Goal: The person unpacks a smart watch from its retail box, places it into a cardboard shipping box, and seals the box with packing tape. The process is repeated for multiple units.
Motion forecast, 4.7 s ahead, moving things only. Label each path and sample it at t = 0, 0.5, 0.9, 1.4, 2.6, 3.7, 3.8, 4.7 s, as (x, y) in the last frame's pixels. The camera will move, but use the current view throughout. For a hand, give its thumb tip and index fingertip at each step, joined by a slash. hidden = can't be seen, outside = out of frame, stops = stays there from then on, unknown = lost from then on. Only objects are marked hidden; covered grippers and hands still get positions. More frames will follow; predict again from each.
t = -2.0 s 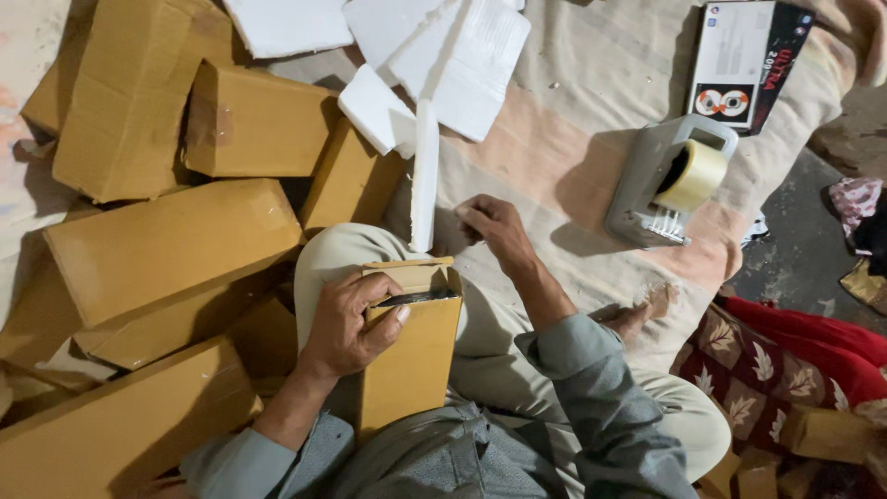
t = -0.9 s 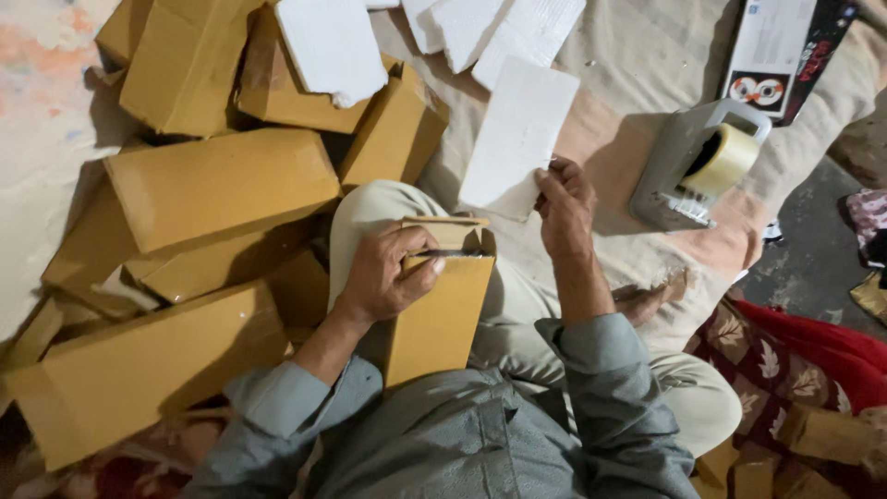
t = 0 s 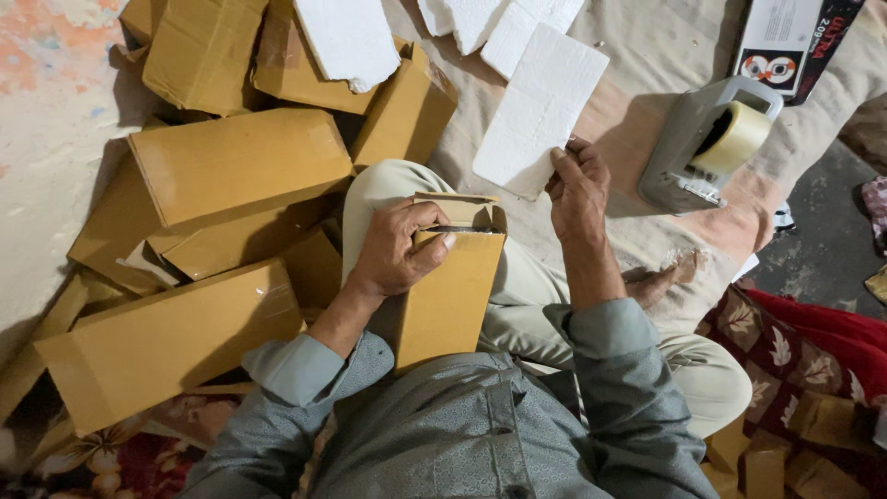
small brown cardboard shipping box: (449, 288) (452, 288) (450, 287) (445, 296) (481, 333) (485, 318) stops
rectangular white foam sheet: (539, 111) (534, 152) (514, 43) (527, 57) stops
left hand: (451, 239)/(440, 231) (451, 239)/(439, 231) (450, 238)/(438, 230) (448, 252)/(438, 241) (480, 363)/(480, 326) (507, 292)/(506, 280) (506, 298)/(505, 285) (507, 303)/(501, 267)
right hand: (559, 153)/(562, 142) (555, 181)/(556, 174) (564, 91)/(557, 65) (496, 275)/(504, 231) (518, 354)/(535, 328) (568, 291)/(550, 279) (564, 294)/(544, 284) (563, 304)/(560, 274)

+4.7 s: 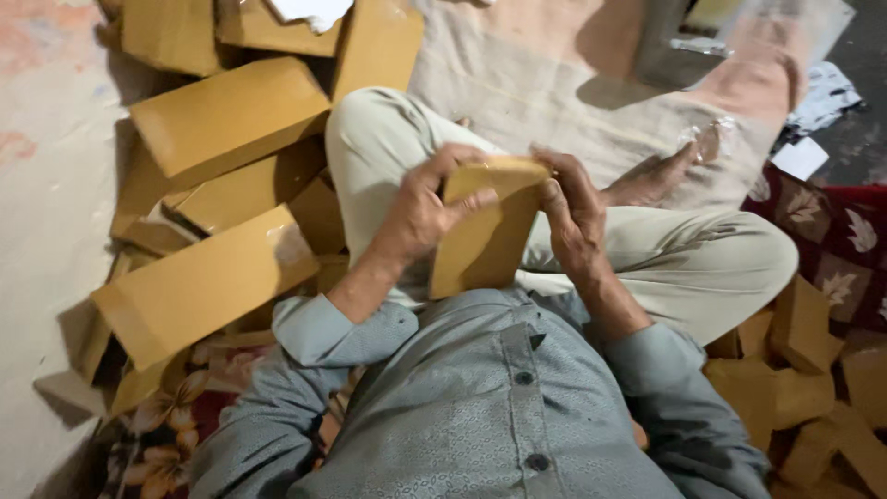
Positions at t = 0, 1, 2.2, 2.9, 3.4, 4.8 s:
small brown cardboard shipping box: (485, 226) (547, 100) (537, 69) (537, 69) (537, 69) (499, 180)
left hand: (486, 187)/(473, 151) (566, 61)/(536, 41) (665, 109)/(665, 106) (648, 90)/(658, 90) (595, 64)/(592, 33) (493, 184)/(475, 130)
right hand: (549, 181)/(542, 153) (605, 121)/(598, 116) (726, 51)/(716, 63) (698, 90)/(694, 103) (663, 119)/(664, 131) (531, 156)/(613, 71)

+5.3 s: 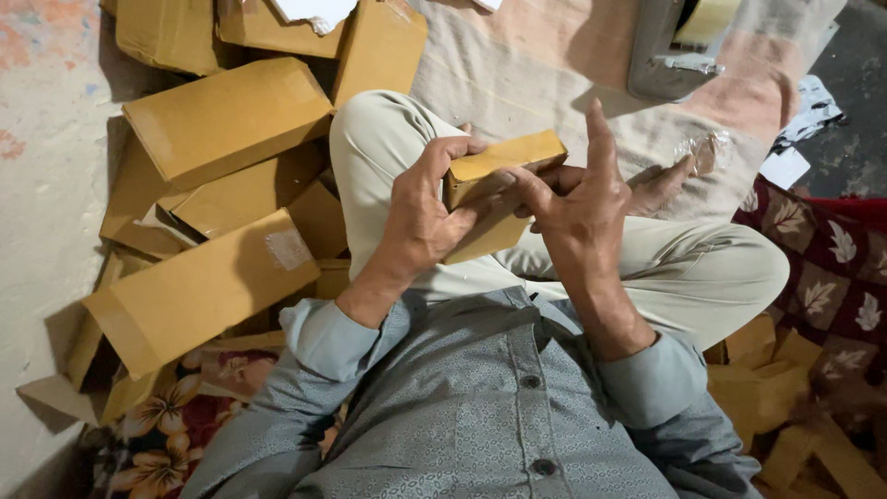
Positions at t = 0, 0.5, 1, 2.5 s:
small brown cardboard shipping box: (496, 198) (509, 216) (498, 230) (462, 224)
left hand: (479, 202)/(474, 146) (497, 220)/(488, 153) (503, 220)/(468, 157) (454, 165)/(430, 139)
right hand: (509, 175)/(602, 111) (523, 220)/(532, 162) (540, 196)/(539, 173) (507, 255)/(519, 230)

